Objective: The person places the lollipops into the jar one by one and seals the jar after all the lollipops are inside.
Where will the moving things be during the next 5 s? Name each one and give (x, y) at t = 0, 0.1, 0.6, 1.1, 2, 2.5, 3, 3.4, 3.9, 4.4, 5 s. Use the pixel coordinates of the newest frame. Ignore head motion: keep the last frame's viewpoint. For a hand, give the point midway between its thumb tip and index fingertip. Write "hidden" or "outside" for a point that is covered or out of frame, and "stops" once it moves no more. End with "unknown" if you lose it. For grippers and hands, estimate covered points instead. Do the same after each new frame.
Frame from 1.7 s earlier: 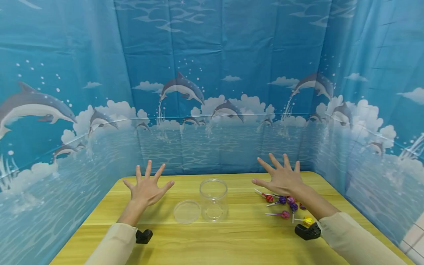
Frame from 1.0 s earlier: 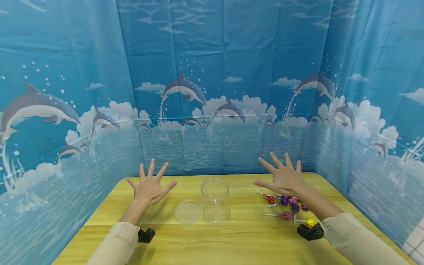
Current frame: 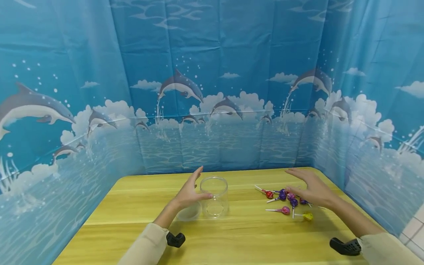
pink lollipop: (291, 197) (291, 197) (291, 197) (291, 197) (257, 177) (224, 174) (205, 189) (204, 192) (207, 196) (211, 200) (211, 200)
left hand: (214, 178) (216, 179) (220, 183) stops
right hand: (291, 179) (294, 183) (293, 194) (294, 191) (269, 169) (236, 163) (211, 177) (208, 182) (208, 180) (217, 174) (235, 172)

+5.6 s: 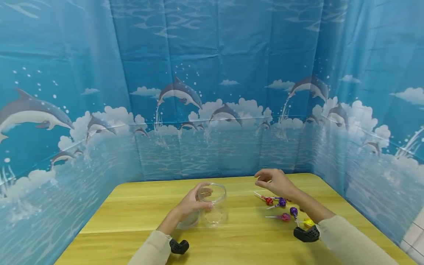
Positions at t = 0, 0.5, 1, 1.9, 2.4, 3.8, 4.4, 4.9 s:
purple lollipop: (304, 207) (304, 207) (304, 207) (304, 208) (307, 203) (245, 177) (219, 182) (204, 195)
right hand: (260, 181) (279, 184) (307, 193) (319, 210) (317, 202) (260, 176) (233, 179) (216, 190)

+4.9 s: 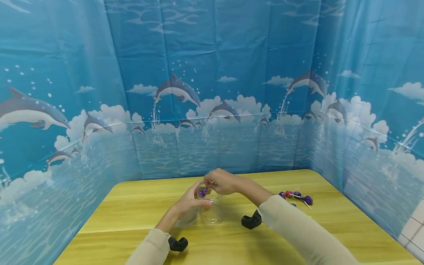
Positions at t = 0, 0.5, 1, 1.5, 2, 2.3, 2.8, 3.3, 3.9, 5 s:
purple lollipop: (202, 194) (200, 196) (202, 213) stops
right hand: (214, 188) (208, 193) (207, 192) (215, 184) (233, 181) (242, 180) (259, 180) (279, 183) (301, 192) (297, 198)

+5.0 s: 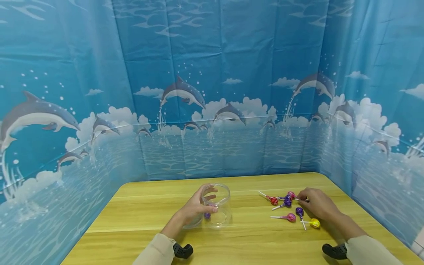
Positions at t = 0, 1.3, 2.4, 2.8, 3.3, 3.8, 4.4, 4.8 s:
purple lollipop: hidden (281, 191) (250, 186) (237, 181) (214, 191) (208, 202) (215, 221) (215, 221)
right hand: (304, 201) (294, 186) (265, 182) (253, 178) (230, 185) (219, 194) (216, 193) (220, 189)

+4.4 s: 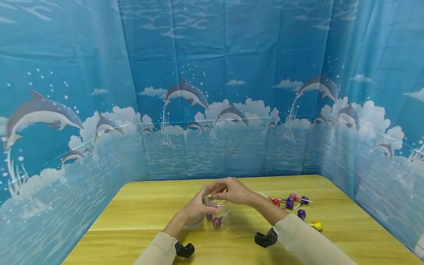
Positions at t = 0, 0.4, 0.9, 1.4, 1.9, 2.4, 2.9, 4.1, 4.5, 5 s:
yellow lollipop: (317, 226) (317, 226) (317, 226) (317, 226) (317, 226) (317, 226) hidden (305, 211) (295, 203) (278, 201)
right hand: (218, 194) (222, 190) (236, 190) (254, 191) (275, 194) (300, 207) (312, 220) (313, 206) (305, 199) (289, 194)

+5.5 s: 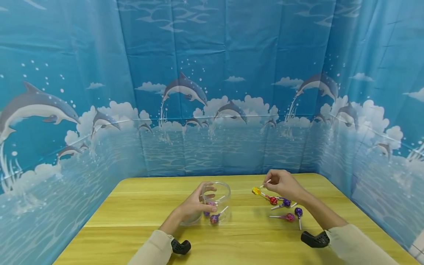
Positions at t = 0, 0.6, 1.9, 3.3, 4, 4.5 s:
yellow lollipop: (256, 191) (228, 185) (214, 212) stops
right hand: (271, 185) (243, 180) (218, 191) (267, 182) (298, 184) (309, 194)

